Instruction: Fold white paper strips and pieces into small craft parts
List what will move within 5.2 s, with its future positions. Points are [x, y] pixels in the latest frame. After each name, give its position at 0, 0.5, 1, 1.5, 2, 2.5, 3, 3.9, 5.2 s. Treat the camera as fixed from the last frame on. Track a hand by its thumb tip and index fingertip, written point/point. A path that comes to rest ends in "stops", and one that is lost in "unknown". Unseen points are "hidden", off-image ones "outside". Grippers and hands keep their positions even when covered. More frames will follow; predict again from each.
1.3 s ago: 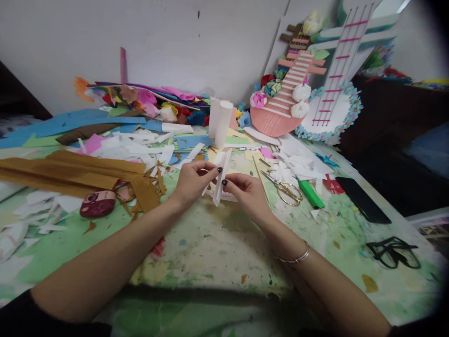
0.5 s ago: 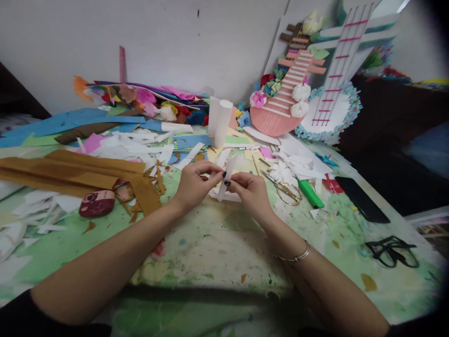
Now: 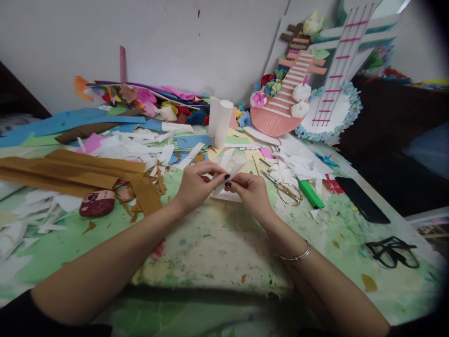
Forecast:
left hand: [228, 175]/[227, 177] [234, 183]/[232, 180] [226, 176]/[226, 177] [225, 176]/[226, 177] [226, 179]/[227, 181] [226, 179]/[227, 179] [225, 178]/[227, 177] [225, 180]/[233, 178] [220, 171]/[223, 167]
right hand: [226, 184]/[224, 185] [227, 187]/[223, 188] [235, 178]/[234, 167] [241, 173]/[238, 174] [244, 179]/[238, 179] [247, 180]/[242, 180] [244, 179]/[239, 170] [241, 179]/[237, 171] [258, 168]/[255, 160]

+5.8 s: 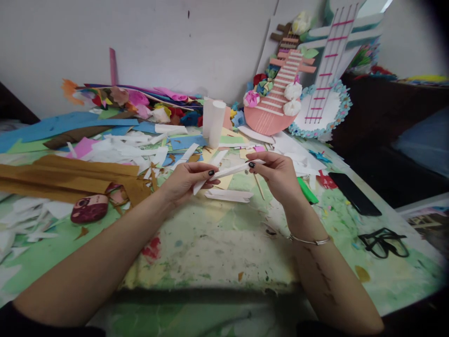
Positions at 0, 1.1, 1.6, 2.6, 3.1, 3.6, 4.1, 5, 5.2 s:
folded white paper piece: [223, 171] [227, 179] [229, 174] [228, 173] [227, 175] [224, 173] [221, 181] stops
left hand: [216, 171]/[216, 170] [229, 192]/[225, 186] [227, 188]/[227, 189] [222, 182]/[236, 172] [218, 182]/[235, 171] [217, 175]/[218, 168] [210, 179]/[213, 177] [202, 179]/[208, 178] [207, 179]/[212, 178]
right hand: [251, 167]/[248, 157] [239, 179]/[238, 171] [235, 175]/[238, 164] [238, 171]/[239, 169] [232, 175]/[233, 167] [235, 173]/[235, 169] [233, 183]/[230, 182] stops

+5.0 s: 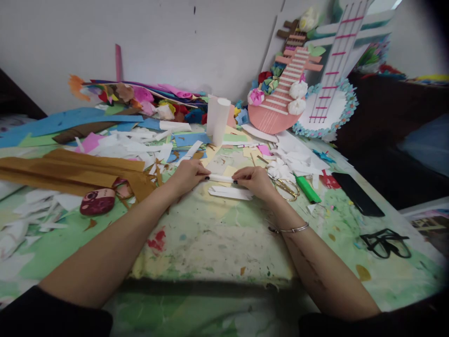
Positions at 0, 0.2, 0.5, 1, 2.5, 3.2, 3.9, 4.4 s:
folded white paper piece: [221, 178] [222, 178] [222, 179] [225, 175] [215, 179] [214, 179] [212, 169] [212, 169]
white paper strip: [231, 190] [231, 190] [231, 190] [231, 190] [229, 192] [229, 189] [229, 181] [235, 182]
left hand: [206, 175]/[211, 175] [210, 176]/[215, 175] [219, 181]/[220, 176] [218, 174]/[218, 174] [217, 193]/[215, 188] [217, 189]/[217, 188] [220, 182]/[220, 178] [218, 177]/[222, 172]
right hand: [238, 181]/[232, 179] [238, 182]/[232, 181] [237, 182]/[232, 181] [235, 178]/[234, 177] [244, 197]/[241, 194] [243, 188]/[242, 189] [239, 180]/[240, 181] [237, 177]/[236, 182]

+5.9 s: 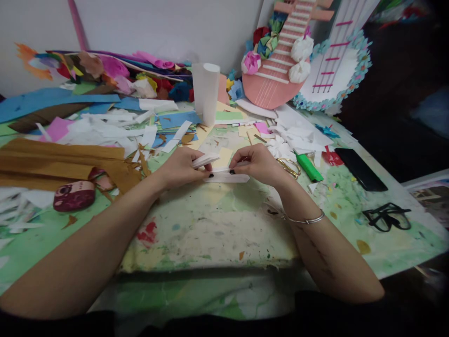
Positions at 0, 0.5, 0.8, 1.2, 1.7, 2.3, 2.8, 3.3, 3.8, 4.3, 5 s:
folded white paper piece: [205, 160] [204, 160] [206, 163] [207, 165] [209, 171] [211, 174] [208, 167] [208, 165] [210, 171] stops
left hand: [208, 174]/[208, 174] [210, 172]/[207, 173] [209, 175]/[209, 175] [205, 177]/[208, 177] [211, 180]/[213, 183] [208, 180]/[207, 183] [208, 172]/[204, 177] [211, 171]/[206, 175] [209, 179]/[205, 176] [211, 180]/[205, 178] [207, 174]/[210, 171]
right hand: [234, 170]/[232, 170] [242, 173]/[239, 172] [245, 175]/[240, 175] [247, 176]/[239, 178] [245, 175]/[234, 181] [243, 181]/[235, 181] [245, 171]/[237, 175] [238, 171]/[233, 173] [239, 176]/[234, 177] [238, 179]/[232, 181] [239, 169]/[233, 168]

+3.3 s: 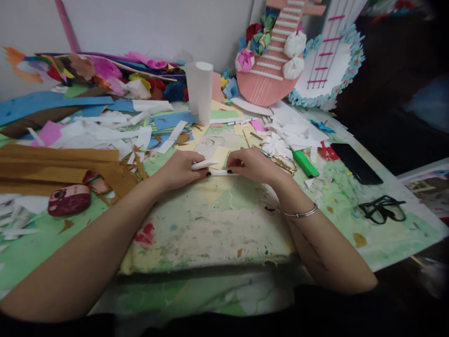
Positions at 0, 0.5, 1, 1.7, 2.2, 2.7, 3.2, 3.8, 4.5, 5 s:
folded white paper piece: [204, 165] [207, 170] [208, 170] [207, 168] [202, 159] [197, 153] [200, 158] [198, 158] [193, 151] [200, 153]
white paper strip: [220, 172] [219, 175] [219, 176] [220, 167] [219, 158] [215, 153] [218, 153] [222, 152] [228, 143] [227, 151]
white paper strip: [220, 173] [219, 177] [219, 178] [220, 169] [219, 159] [215, 154] [218, 154] [221, 152] [228, 144] [227, 151]
left hand: [207, 171]/[202, 175] [206, 178]/[202, 176] [207, 179]/[202, 178] [203, 174]/[206, 171] [205, 164]/[202, 164] [203, 157]/[199, 159] [207, 166]/[212, 157] [210, 162]/[208, 158] [210, 157]/[209, 155] [221, 163]/[216, 164]
right hand: [235, 169]/[230, 171] [235, 175]/[230, 176] [234, 177]/[228, 179] [235, 167]/[229, 167] [234, 161]/[234, 162] [231, 158]/[225, 156] [230, 153]/[221, 154] [229, 153]/[225, 151] [235, 140]/[242, 122] [226, 150]/[226, 142]

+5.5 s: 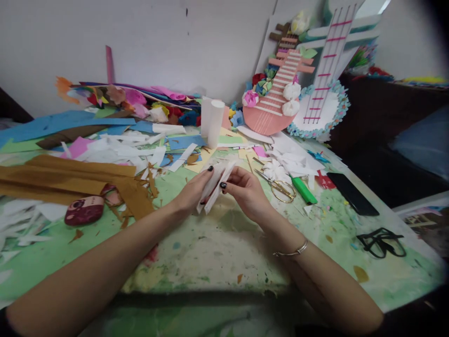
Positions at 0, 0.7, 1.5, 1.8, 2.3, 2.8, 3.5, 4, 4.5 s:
folded white paper piece: [211, 178] [212, 184] [218, 179] [218, 180] [225, 183] [214, 190] [212, 190] [217, 190] [221, 190]
white paper strip: [220, 187] [219, 189] [224, 183] [223, 184] [227, 186] [215, 192] [213, 194] [217, 193] [221, 193]
right hand: [222, 186]/[224, 176] [218, 186]/[219, 180] [219, 188]/[221, 179] [220, 187]/[225, 178] [226, 188]/[221, 175] [228, 188]/[222, 192] [231, 190]/[227, 195] [237, 189]/[231, 196] [231, 189]/[226, 192]

